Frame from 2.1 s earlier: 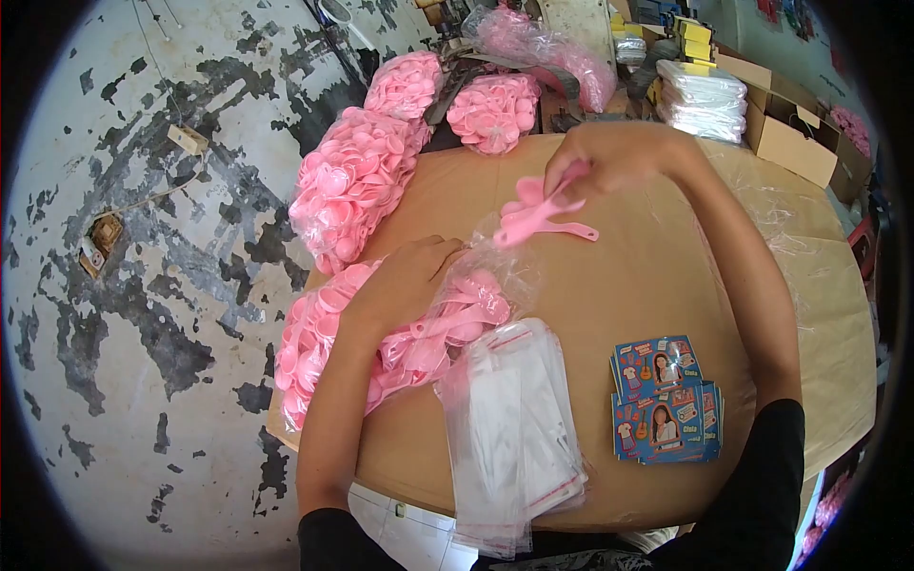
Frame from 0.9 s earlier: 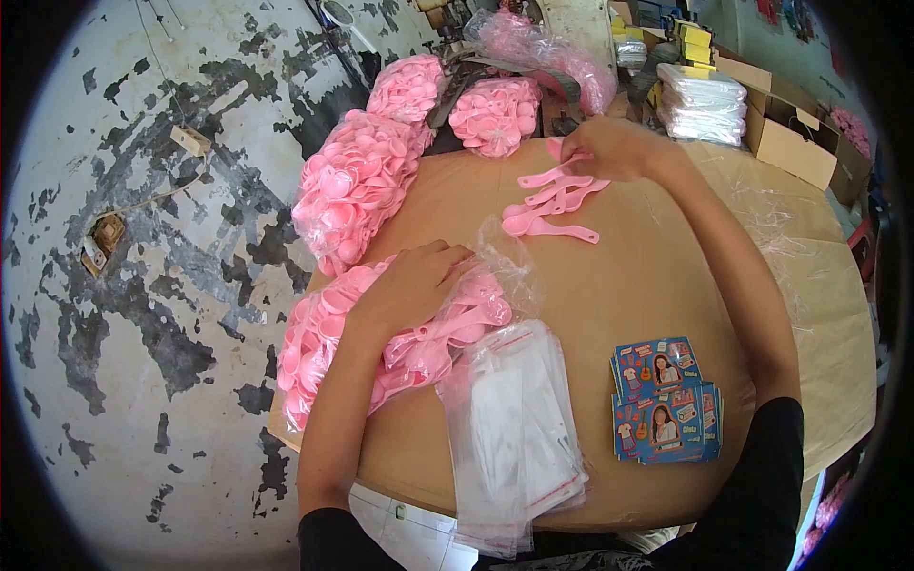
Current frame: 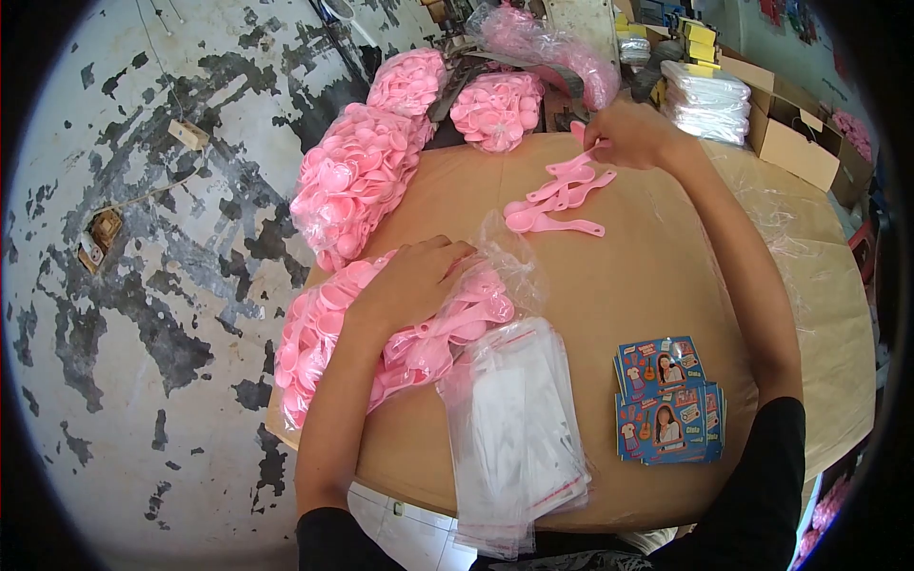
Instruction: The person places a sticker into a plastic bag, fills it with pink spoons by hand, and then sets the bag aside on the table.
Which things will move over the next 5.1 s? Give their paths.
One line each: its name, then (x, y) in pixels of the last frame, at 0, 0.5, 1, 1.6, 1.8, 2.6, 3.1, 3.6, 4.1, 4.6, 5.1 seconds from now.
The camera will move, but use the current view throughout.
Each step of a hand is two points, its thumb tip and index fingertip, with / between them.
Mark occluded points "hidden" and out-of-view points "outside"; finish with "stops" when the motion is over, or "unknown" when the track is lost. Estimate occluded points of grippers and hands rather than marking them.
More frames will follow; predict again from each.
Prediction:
open clear plastic bag of pink spoons: (400, 325) (400, 325) (400, 325) (394, 328) (394, 329) (352, 345) (363, 344) (388, 339) stops
bunch of pink plastic spoons: (578, 157) (595, 165) (573, 156) (571, 181) (571, 181) hidden hidden hidden hidden hidden hidden
bunch of pink plastic spoons: hidden hidden hidden hidden (485, 273) (520, 188) (521, 239) (546, 173) hidden hidden hidden
bunch of pink plastic spoons: hidden hidden hidden hidden hidden hidden hidden hidden (504, 241) (525, 216) hidden
left hand: (456, 270)/(465, 249) (459, 269)/(468, 250) (460, 268)/(467, 250) (459, 219)/(457, 231) (457, 221)/(457, 235) (410, 199)/(432, 203) (420, 198)/(434, 209) (433, 199)/(436, 213) (440, 200)/(441, 230) (444, 206)/(442, 240) (448, 204)/(447, 235)
right hand: (601, 155)/(597, 147) (622, 165)/(619, 158) (588, 167)/(583, 158) (506, 280)/(492, 275) (510, 270)/(484, 265) (537, 173)/(535, 170) (544, 264)/(546, 244) (567, 209)/(570, 202) (534, 267)/(537, 251) (556, 238)/(563, 220) (513, 291)/(513, 282)

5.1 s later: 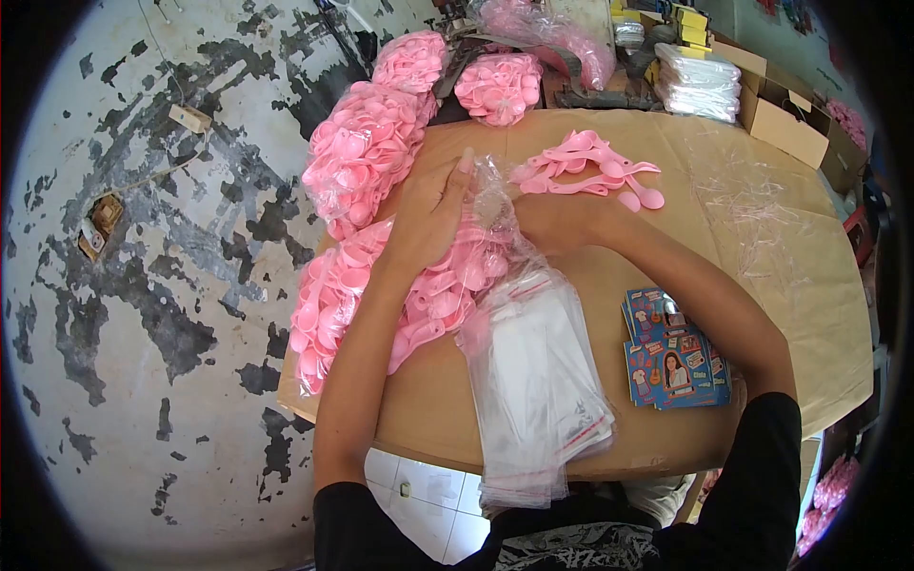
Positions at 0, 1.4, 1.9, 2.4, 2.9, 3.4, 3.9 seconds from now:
left hand: (469, 159)/(465, 192) (479, 164)/(474, 197) (468, 159)/(465, 190) (491, 167)/(482, 200) (491, 166)/(490, 196) (486, 161)/(494, 197) (497, 162)/(494, 203)
right hand: (525, 249)/(523, 241) (537, 239)/(529, 223) (555, 191)/(535, 168) (505, 234)/(495, 222) (494, 238)/(486, 223) (497, 237)/(470, 217) (507, 240)/(492, 223)

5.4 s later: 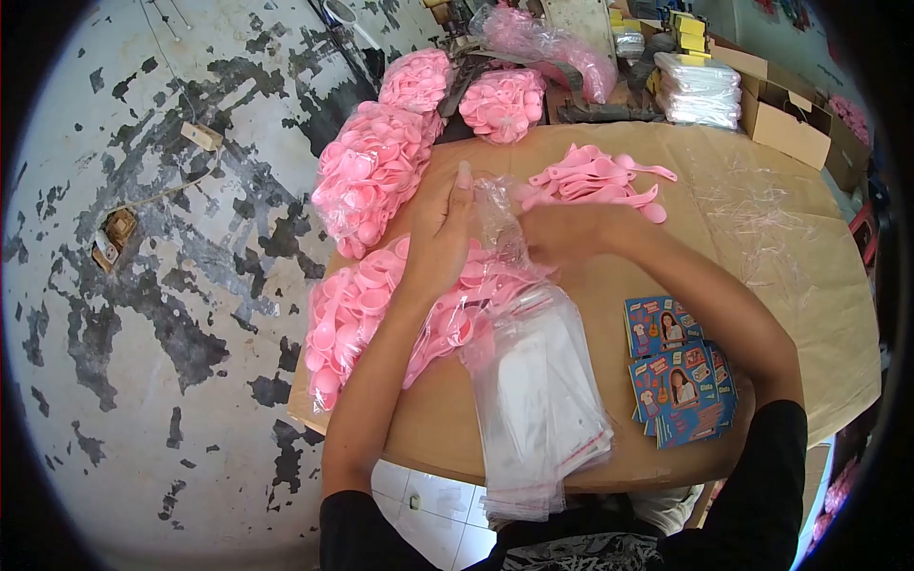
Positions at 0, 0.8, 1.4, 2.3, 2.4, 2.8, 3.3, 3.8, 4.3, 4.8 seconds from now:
open clear plastic bag of pink spoons: (428, 300) (423, 301) (422, 301) (423, 304) (425, 302) (426, 302) (423, 302) (417, 301) stops
bunch of pink plastic spoons: hidden (551, 233) (546, 253) hidden hidden hidden hidden hidden hidden hidden
left hand: (466, 174)/(478, 196) (472, 177)/(469, 210) (478, 180)/(492, 200) (497, 191)/(505, 209) (495, 188)/(508, 208) (497, 193)/(502, 208) (498, 192)/(508, 213) (485, 184)/(500, 200) (480, 184)/(486, 200) (468, 179)/(478, 191)
right hand: (533, 256)/(536, 252) (568, 226)/(557, 220) (566, 265)/(571, 238) (507, 298)/(487, 267) (513, 301)/(492, 274) (505, 306)/(482, 279) (576, 262)/(563, 246) (520, 280)/(506, 264) (535, 258)/(523, 252) (584, 199)/(566, 173)

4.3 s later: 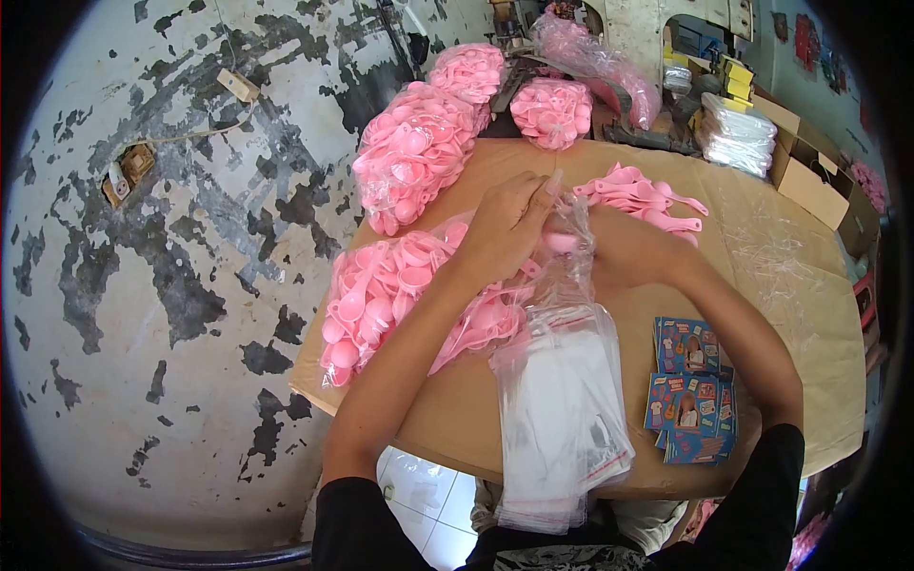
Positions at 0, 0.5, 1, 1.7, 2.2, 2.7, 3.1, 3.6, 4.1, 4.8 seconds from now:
open clear plastic bag of pink spoons: (457, 285) (464, 284) (449, 284) (458, 281) (459, 282) (463, 280) (444, 284) (430, 291) (421, 288) (418, 294)
left hand: (555, 181)/(550, 199) (542, 175)/(542, 189) (547, 178)/(541, 193) (543, 168)/(542, 210) (542, 166)/(533, 208) (543, 163)/(551, 193) (548, 173)/(544, 205) (508, 146)/(514, 184) (528, 158)/(531, 181) (506, 141)/(532, 165)
right hand: (585, 263)/(572, 256) (637, 216)/(624, 189) (566, 273)/(549, 259) (540, 267)/(526, 246) (589, 247)/(578, 236) (607, 239)/(587, 230) (543, 275)/(523, 254) (633, 197)/(624, 183) (539, 267)/(524, 252) (525, 265)/(502, 244)

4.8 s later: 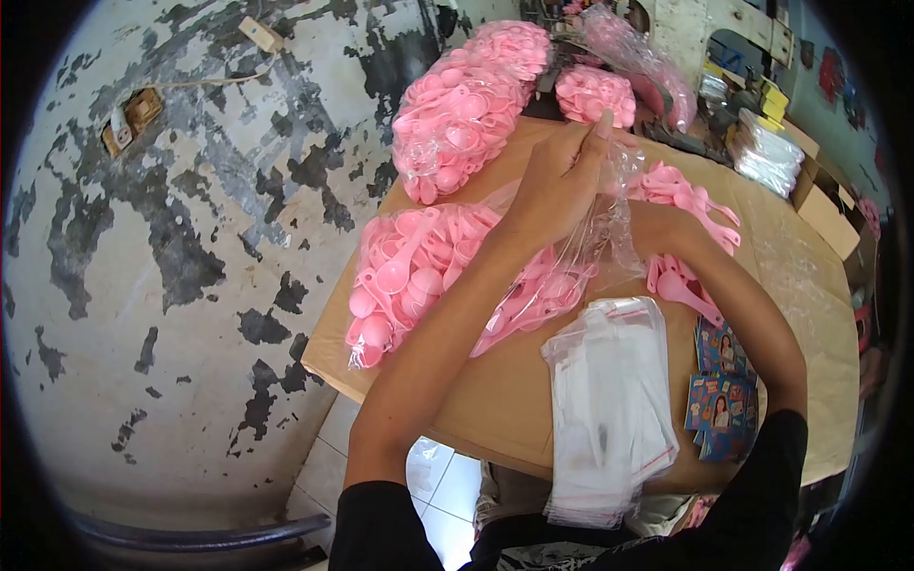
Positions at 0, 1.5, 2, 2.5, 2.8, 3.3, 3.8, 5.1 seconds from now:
bunch of pink plastic spoons: hidden (641, 230) (693, 215) (692, 217) (723, 217) hidden hidden hidden
left hand: (610, 121)/(616, 150) (587, 128)/(591, 156) (583, 126)/(590, 154) (579, 130)/(588, 156) (577, 131)/(589, 156) (576, 125)/(586, 156) stops
right hand: (585, 251)/(561, 227) (652, 245)/(641, 227) (712, 223)/(705, 203) (699, 240)/(703, 216) (723, 245)/(719, 218) (603, 290)/(575, 268) (683, 255)/(666, 230) (636, 266)/(625, 252)

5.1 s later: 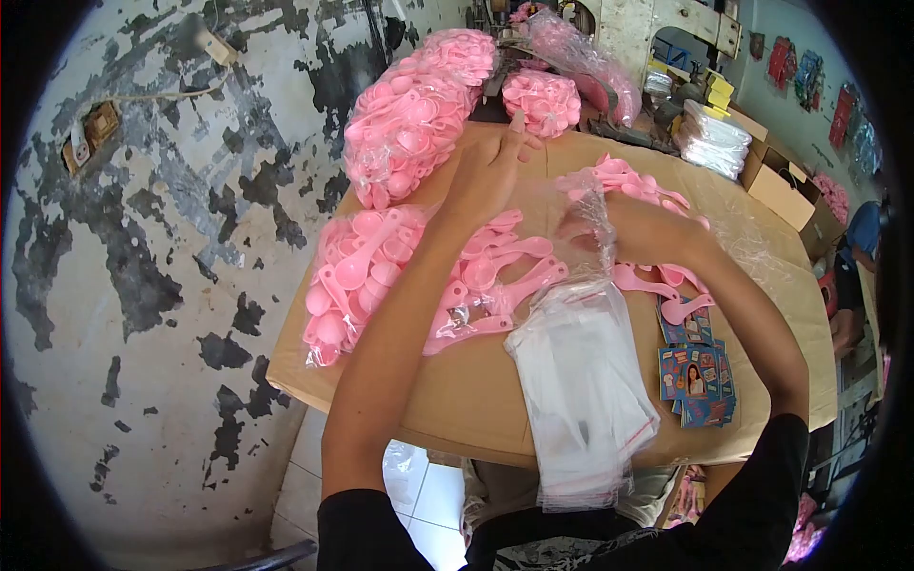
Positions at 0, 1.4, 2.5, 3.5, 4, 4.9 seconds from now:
bunch of pink plastic spoons: hidden (557, 253) (620, 195) (636, 200) hidden hidden
left hand: (517, 120)/(531, 152) (529, 130)/(535, 160) stops
right hand: (591, 250)/(579, 238) (595, 250)/(583, 234) (635, 205)/(629, 192) (660, 219)/(639, 194) (511, 240)/(491, 218) (684, 222)/(683, 199)

